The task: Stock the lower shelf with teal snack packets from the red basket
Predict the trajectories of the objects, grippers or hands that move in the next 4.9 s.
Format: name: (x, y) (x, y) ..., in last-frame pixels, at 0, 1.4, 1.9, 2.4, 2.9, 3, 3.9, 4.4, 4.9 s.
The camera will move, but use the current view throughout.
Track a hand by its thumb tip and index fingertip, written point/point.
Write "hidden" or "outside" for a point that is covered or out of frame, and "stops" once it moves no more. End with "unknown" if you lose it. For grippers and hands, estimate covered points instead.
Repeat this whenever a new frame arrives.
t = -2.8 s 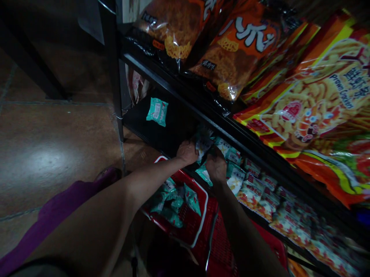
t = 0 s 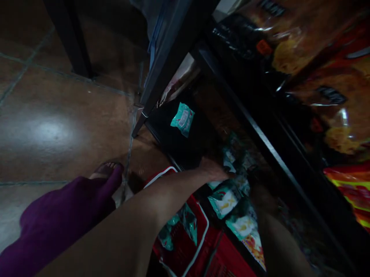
teal and white snack packet: (224, 200) (224, 200) (224, 200) (224, 200) (224, 200) (224, 200) (235, 200) (239, 198) (237, 196)
left hand: (237, 175)/(225, 156) (227, 166)/(220, 159) (228, 167)/(220, 157) (206, 169)/(209, 163) (172, 211)/(178, 209) (180, 210)/(184, 206) (219, 215)/(231, 205) (225, 218)/(236, 208) (222, 215)/(234, 207)

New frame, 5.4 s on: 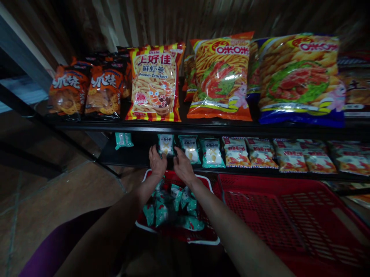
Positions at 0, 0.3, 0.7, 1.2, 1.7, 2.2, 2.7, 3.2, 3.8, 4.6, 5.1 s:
left hand: (162, 154)/(155, 145) (163, 153)/(159, 145) (164, 155)/(161, 147) (163, 156)/(163, 146) (162, 157)/(161, 147) (160, 158)/(161, 148) (161, 159)/(161, 149) (162, 159)/(161, 149) (161, 142)/(157, 136) (162, 140)/(162, 138) (156, 147)/(156, 143)
right hand: (176, 157)/(174, 147) (169, 152)/(171, 144) (170, 153)/(171, 145) (170, 154)/(171, 148) (172, 155)/(172, 148) (174, 156)/(172, 148) (175, 156)/(173, 149) (174, 157)/(172, 149) (170, 141)/(172, 140) (171, 139)/(171, 142) unknown

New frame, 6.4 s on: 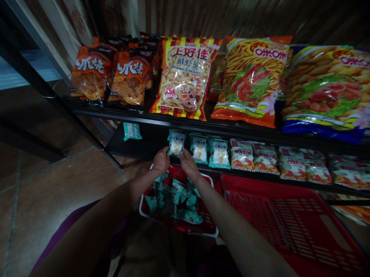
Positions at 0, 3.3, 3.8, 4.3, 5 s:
teal and white snack packet: hidden hidden hidden (184, 189) (186, 181)
left hand: (166, 155)/(168, 148) (162, 220)/(165, 206) (168, 205)/(171, 198) (165, 180)/(173, 173) (174, 163)/(175, 162)
right hand: (180, 152)/(180, 148) (195, 189)/(196, 185) (194, 187)/(194, 183) (203, 186)/(204, 181) (201, 185)/(200, 178)

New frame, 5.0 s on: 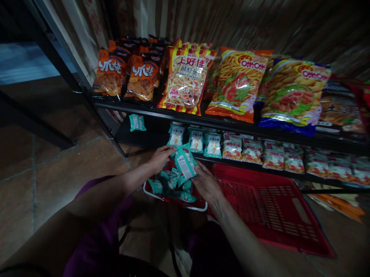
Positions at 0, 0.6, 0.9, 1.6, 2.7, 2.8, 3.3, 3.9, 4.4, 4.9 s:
teal and white snack packet: (184, 163) (186, 162) (187, 168) (194, 171) (191, 157) (191, 157) (193, 156) (190, 156) (189, 154) (188, 153)
left hand: (175, 149)/(176, 149) (177, 145)/(176, 149) (182, 150)/(179, 154) (192, 158)/(189, 158) (188, 157)/(186, 159) (191, 160)/(187, 161) (193, 165)/(191, 160) (190, 162)/(188, 159) (189, 160)/(188, 157) (189, 157)/(187, 156)
right hand: (195, 165)/(195, 161) (196, 167)/(196, 163) (200, 164)/(197, 161) (201, 160)/(201, 160) (199, 160)/(199, 158) (199, 159)/(200, 158) (201, 159)/(200, 159) (199, 160)/(198, 158) (195, 163)/(196, 157) (194, 162)/(196, 156)

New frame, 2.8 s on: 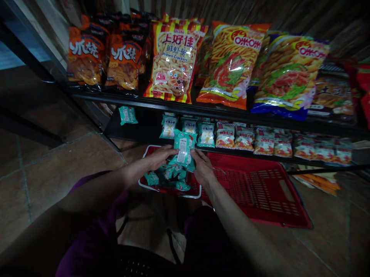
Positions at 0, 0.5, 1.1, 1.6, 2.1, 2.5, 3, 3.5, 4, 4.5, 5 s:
teal and white snack packet: (183, 148) (185, 147) (182, 147) (181, 145) (180, 144) (180, 145) (176, 144) (178, 142) (179, 143) (180, 142) (187, 146)
left hand: (182, 151)/(179, 152) (184, 156)/(183, 151) (182, 153)/(180, 150) (181, 151)/(180, 148) (181, 148)/(179, 147) (179, 147)/(180, 145) (178, 147)/(175, 143) (180, 149)/(176, 143) (179, 147)/(176, 143) (177, 142)/(175, 145) (176, 142)/(176, 138)
right hand: (191, 150)/(192, 148) (193, 149)/(193, 149) (191, 150)/(191, 149) (186, 154)/(189, 147) (185, 153)/(188, 147) (186, 153)/(188, 147) (184, 155)/(190, 143) (178, 161)/(179, 146) (172, 166)/(181, 145) (177, 162)/(184, 144) (199, 150)/(195, 144)

